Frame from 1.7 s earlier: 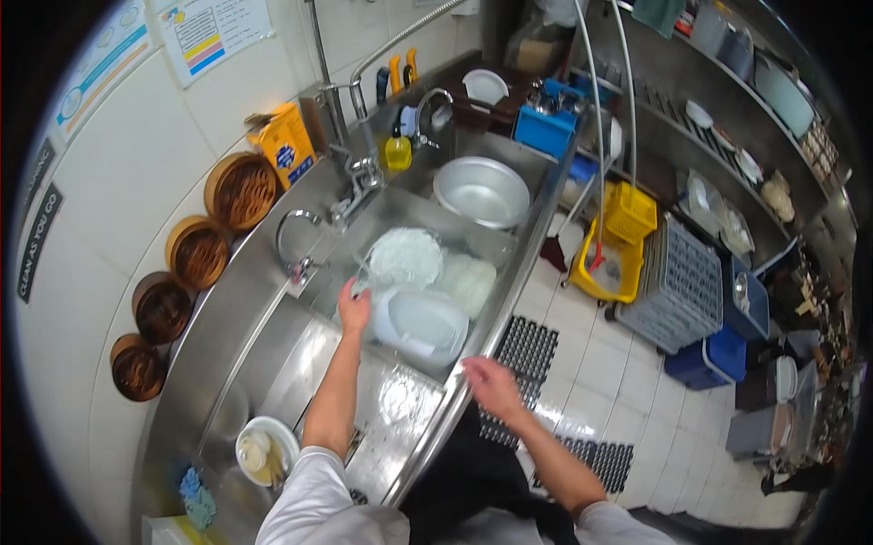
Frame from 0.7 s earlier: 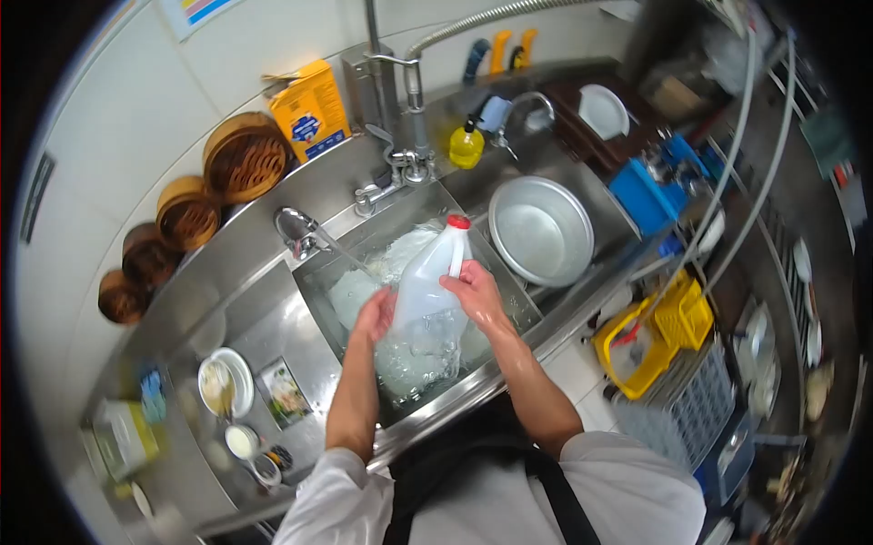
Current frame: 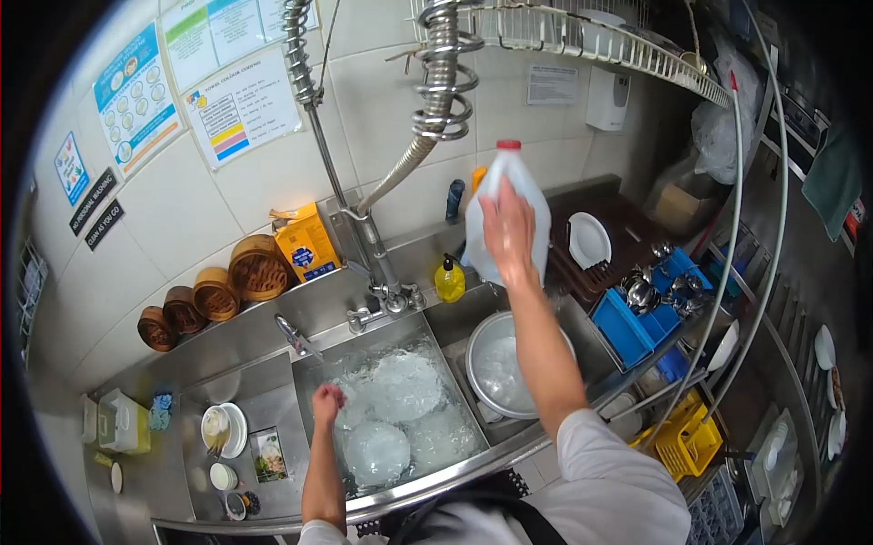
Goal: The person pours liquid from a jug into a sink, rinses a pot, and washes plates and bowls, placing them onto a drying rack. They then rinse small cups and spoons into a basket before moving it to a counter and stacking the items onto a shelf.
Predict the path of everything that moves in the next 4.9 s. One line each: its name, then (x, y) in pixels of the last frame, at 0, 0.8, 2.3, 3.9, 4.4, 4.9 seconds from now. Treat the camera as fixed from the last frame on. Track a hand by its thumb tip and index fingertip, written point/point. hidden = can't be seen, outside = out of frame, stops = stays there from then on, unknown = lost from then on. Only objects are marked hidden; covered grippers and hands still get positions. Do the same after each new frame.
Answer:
translucent plastic jug with red cap: (507, 225) (435, 167) stops
left hand: (334, 384)/(339, 385) (304, 486)/(303, 481) (315, 402)/(324, 406) (633, 425)/(647, 376) (601, 478)/(602, 479) (610, 493)/(609, 487)
right hand: (482, 199)/(497, 180) (413, 379)/(412, 374) (359, 447)/(364, 437) outside outside outside

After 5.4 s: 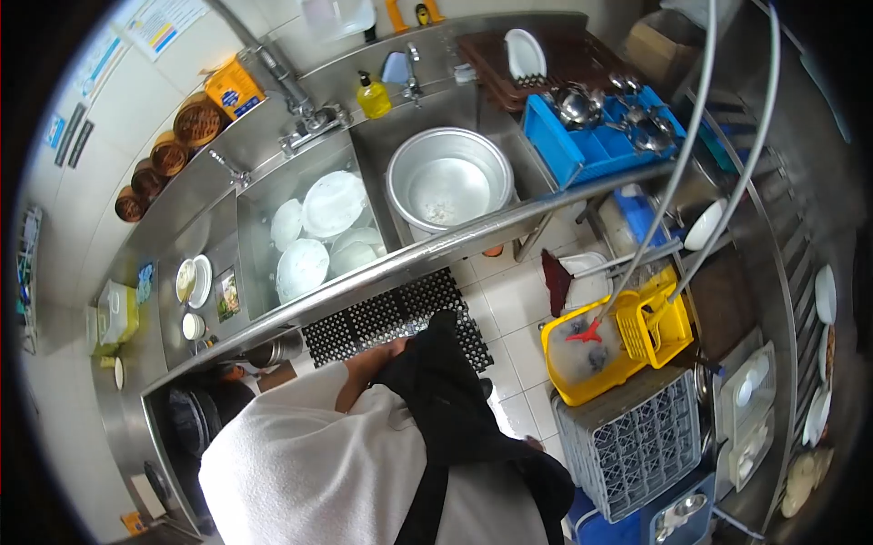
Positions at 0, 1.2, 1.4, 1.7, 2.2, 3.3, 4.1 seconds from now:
large metal pot: (449, 183) (448, 171) (448, 177) (449, 178) (418, 152) (185, 293) (224, 261)
left hand: (421, 341)/(421, 339) (384, 206)/(395, 207) (419, 205)/(384, 198) (407, 203)/(399, 202) (356, 177)/(355, 173) (159, 332)/(159, 322) (201, 290)/(200, 287)
right hand: (532, 430)/(528, 429) (493, 167)/(513, 165) (499, 171)/(519, 170) (493, 156)/(508, 157) (478, 128)/(491, 131) (211, 278)/(218, 271) (260, 207)/(270, 193)

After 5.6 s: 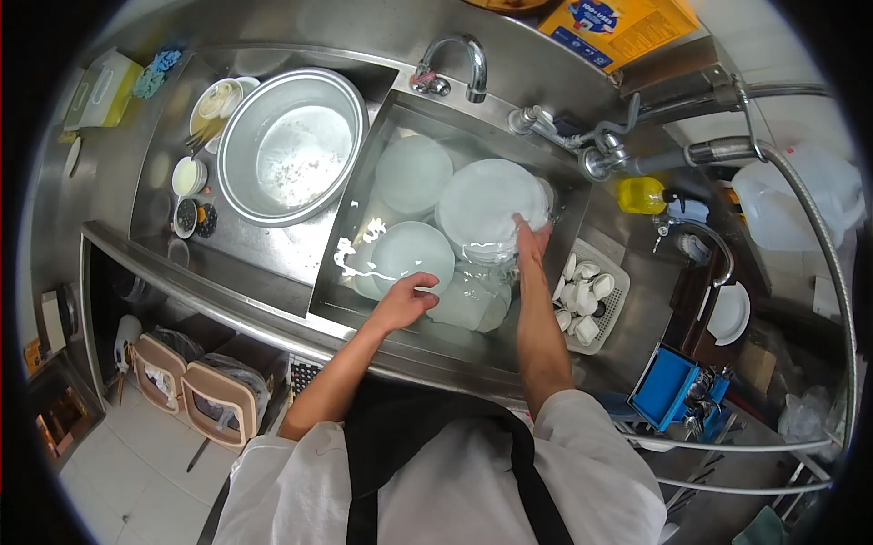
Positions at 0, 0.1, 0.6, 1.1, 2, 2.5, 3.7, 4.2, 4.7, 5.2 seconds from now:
round white plate: (492, 208) (501, 209) (498, 279) (528, 309) (771, 419) (764, 346) (760, 372) (760, 372) hidden hidden
round white plate: hidden hidden hidden hidden (661, 346) (646, 353) (680, 385) (691, 401) (779, 377) (778, 355)
left hand: (435, 296)/(436, 279) (439, 285)/(438, 268) (464, 241)/(488, 245) (505, 271)/(522, 272) (635, 325)/(633, 310) (619, 359)/(615, 337) (634, 338)/(632, 330) (641, 336)/(637, 326) (623, 357)/(620, 339) (617, 361)/(602, 342)
right hand: (516, 211)/(541, 211) (523, 214)/(552, 210) (537, 294)/(585, 275) (582, 342)/(607, 319) (772, 443)/(773, 436) (775, 352)/(775, 351) (706, 376)/(707, 367) (685, 395)/(673, 390) (783, 375)/(782, 374) (786, 347)/(784, 348)

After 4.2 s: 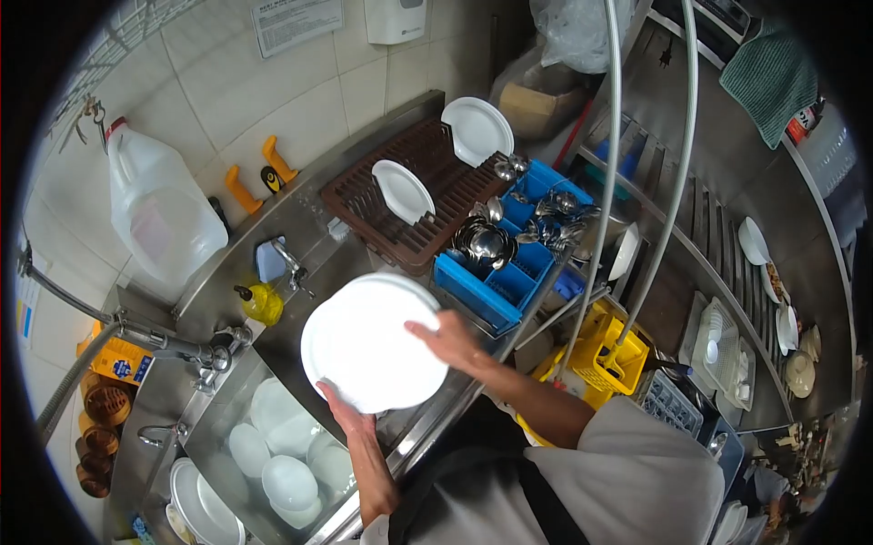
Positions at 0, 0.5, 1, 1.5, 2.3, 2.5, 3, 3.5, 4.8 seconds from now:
round white plate: (381, 341) (483, 96) (462, 98) (473, 126) hidden hidden hidden hidden hidden
round white plate: hidden (362, 350) (359, 371) (355, 370) (466, 145) (478, 95) (460, 101) (475, 124) hidden
round white plate: hidden hidden hidden hidden (362, 352) (350, 355) (342, 350) (383, 244) (444, 148)
left hand: (318, 379)/(337, 361) (355, 390)/(351, 379) (351, 401)/(349, 398) (338, 400)/(340, 389) (346, 368)/(347, 361) (345, 368)/(342, 363) (346, 350)/(344, 347) (384, 244)/(384, 239) (278, 498)/(274, 499)
right hand: (408, 322)/(418, 326) (491, 83)/(497, 83) (463, 80)/(469, 80) (361, 297)/(355, 273) (497, 130)/(501, 136) (488, 84)/(492, 81) (461, 80)/(463, 76) (442, 176)/(436, 175) (317, 468)/(307, 454)

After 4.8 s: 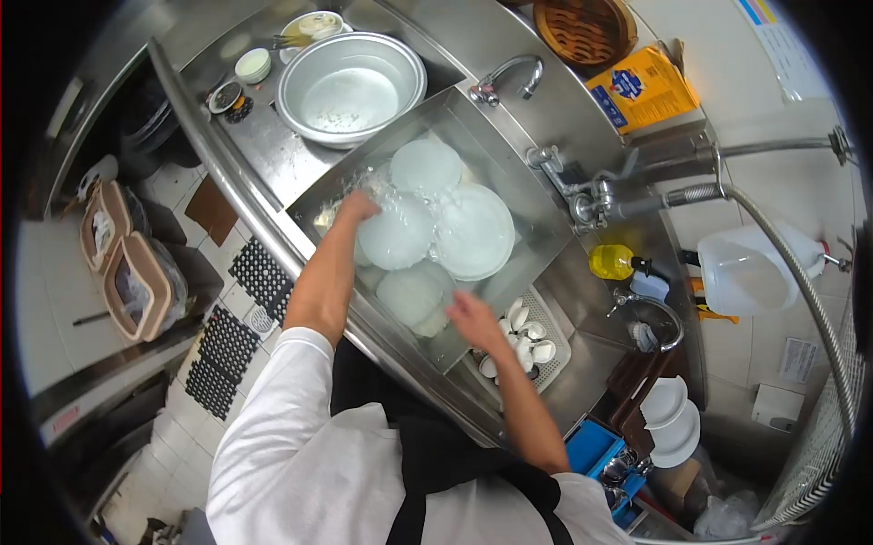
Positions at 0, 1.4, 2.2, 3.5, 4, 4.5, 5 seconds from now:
white bowl: (396, 232) outside outside hidden hidden hidden hidden
round white plate: (471, 232) (471, 232) (471, 232) (471, 232) (453, 230) (454, 241) (459, 245)
left hand: (370, 206)/(364, 195) (491, 233)/(491, 233) (487, 367)/(490, 344) (461, 228)/(469, 204) (468, 208)/(480, 197) (474, 195)/(480, 210) (457, 216)/(463, 217)
right hand: (446, 307)/(457, 288) outside outside outside (475, 510)/(485, 508) (440, 503)/(444, 502) (513, 458)/(527, 449)

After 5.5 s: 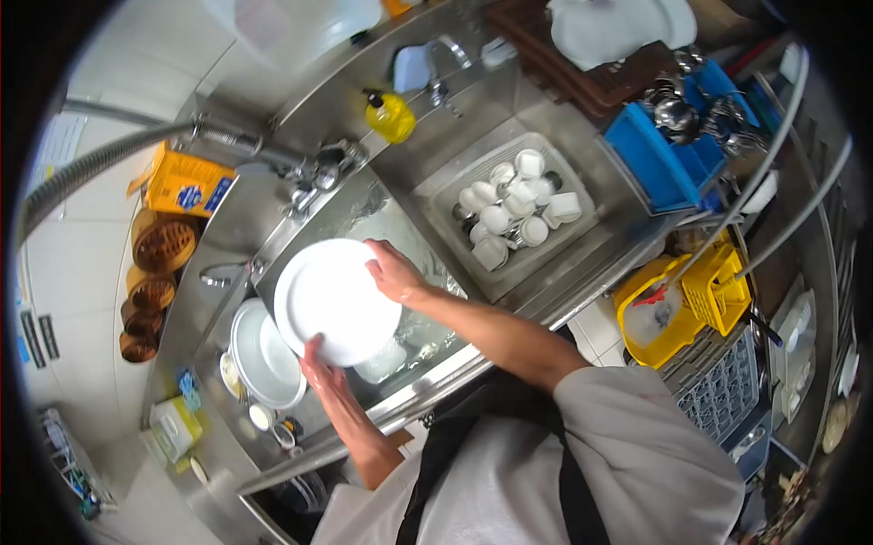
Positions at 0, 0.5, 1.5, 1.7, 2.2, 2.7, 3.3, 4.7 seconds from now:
round white plate: (337, 301) (458, 223) outside outside (678, 2) hidden hidden hidden
round white plate: hidden hidden (510, 205) (500, 208) (556, 137) (722, 63) (655, 5) hidden
round white plate: hidden hidden hidden hidden hidden (628, 83) (608, 86) (476, 82)
left hand: (311, 335)/(313, 326) (380, 236)/(410, 209) (507, 242)/(488, 232) (494, 239)/(476, 235) (545, 155)/(519, 155) (573, 113)/(552, 112) (557, 131)/(534, 125) (416, 295)/(418, 282)
right hand: (364, 261)/(364, 240) (504, 212)/(508, 182) outside outside (649, 72)/(639, 58) (759, 73)/(759, 67) (665, 18)/outside (479, 255)/(451, 218)

